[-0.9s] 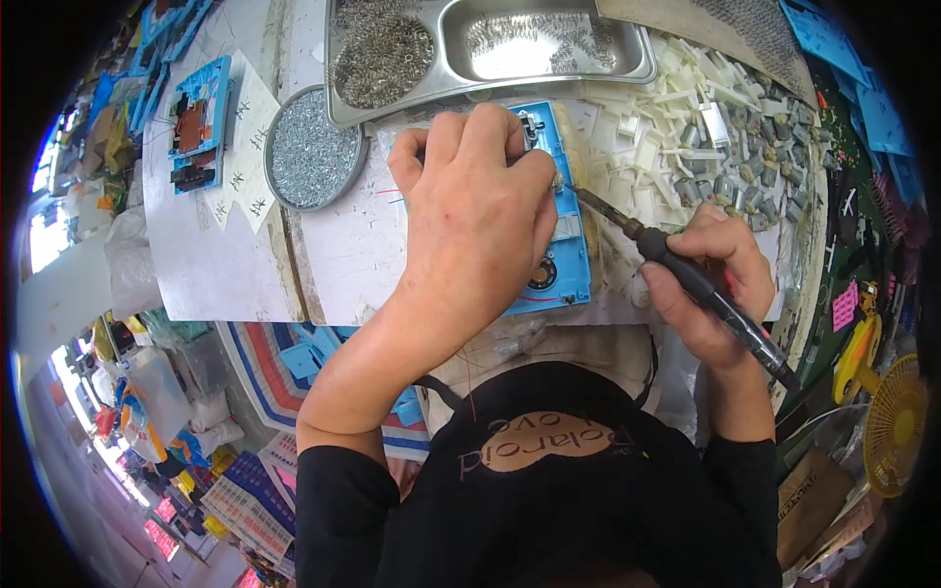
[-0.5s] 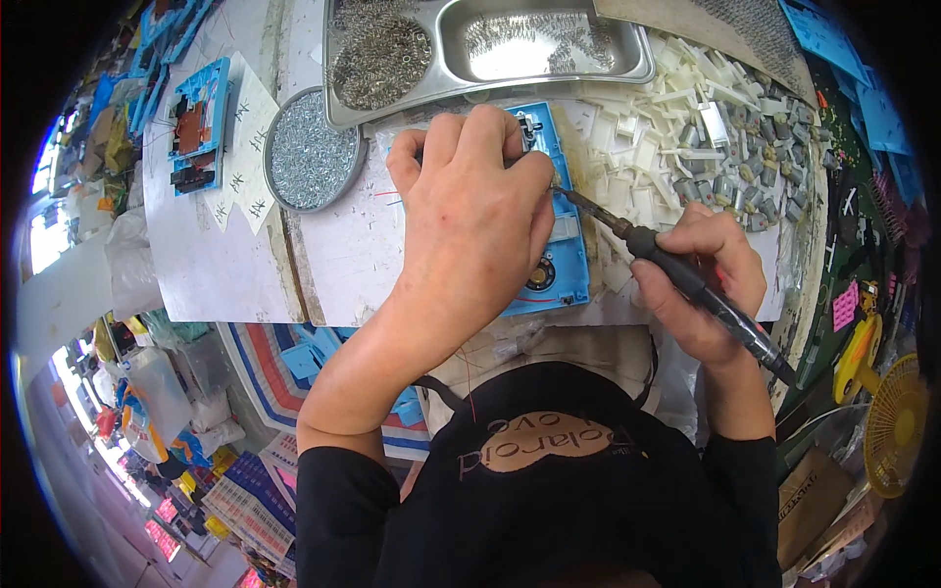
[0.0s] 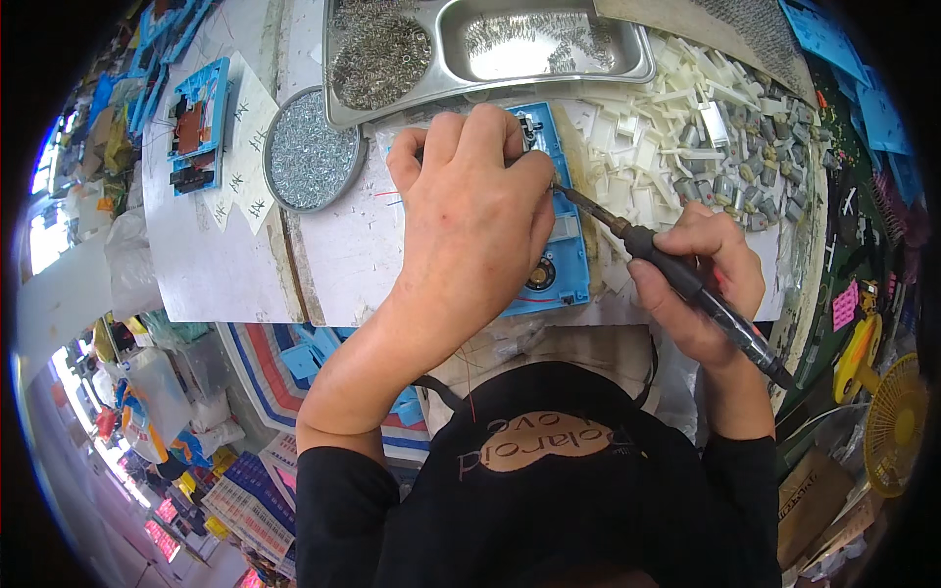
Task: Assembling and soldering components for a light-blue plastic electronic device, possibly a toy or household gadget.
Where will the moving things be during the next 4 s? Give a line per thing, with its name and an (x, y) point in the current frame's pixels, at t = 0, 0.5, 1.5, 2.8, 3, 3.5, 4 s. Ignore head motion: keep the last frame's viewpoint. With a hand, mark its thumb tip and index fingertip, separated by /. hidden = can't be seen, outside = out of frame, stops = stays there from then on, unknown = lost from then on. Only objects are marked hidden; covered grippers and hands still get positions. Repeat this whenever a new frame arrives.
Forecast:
black soldering iron: (676, 275) (691, 278) (700, 273) (529, 147) (537, 143) (543, 133) (636, 162)
thin red and blue wires: hidden hidden hidden (479, 175) (488, 176) (497, 168) (498, 176)
right hand: (632, 270)/(659, 241) (640, 269)/(673, 242) (657, 266)/(689, 241) (488, 166)/(476, 86) (494, 163)/(487, 85) (503, 167)/(496, 94) (583, 184)/(609, 117)

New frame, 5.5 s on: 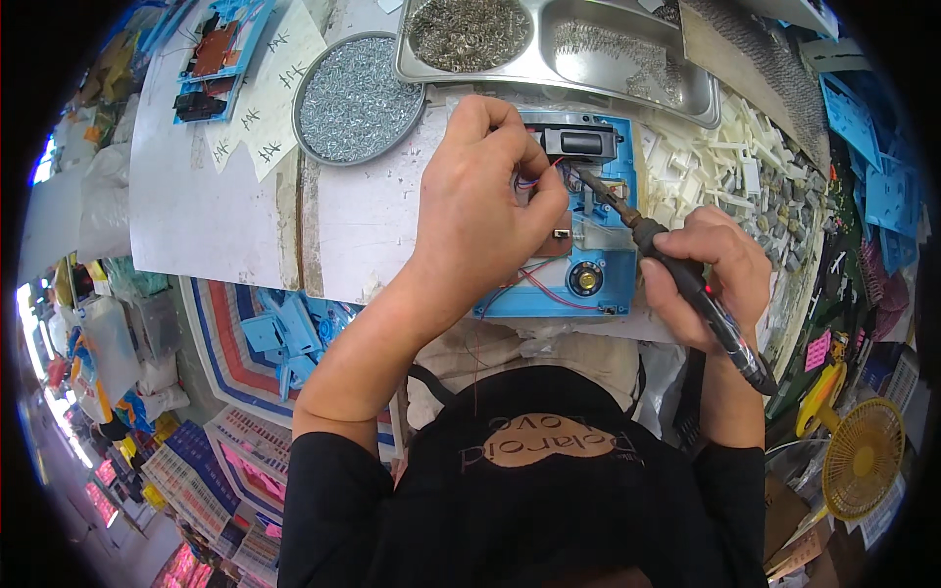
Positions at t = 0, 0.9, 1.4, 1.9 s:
black soldering iron: (681, 270) (679, 271) (712, 287) (751, 274)
thin red and blue wires: (559, 168) (560, 167) (556, 165) (533, 162)
left hand: (547, 176)/(532, 172) (546, 175)/(533, 169) (546, 177)/(532, 167) (590, 234)/(605, 217)
right hand: (647, 260)/(666, 242) (646, 259)/(664, 239) (685, 281)/(712, 263) (720, 282)/(755, 247)

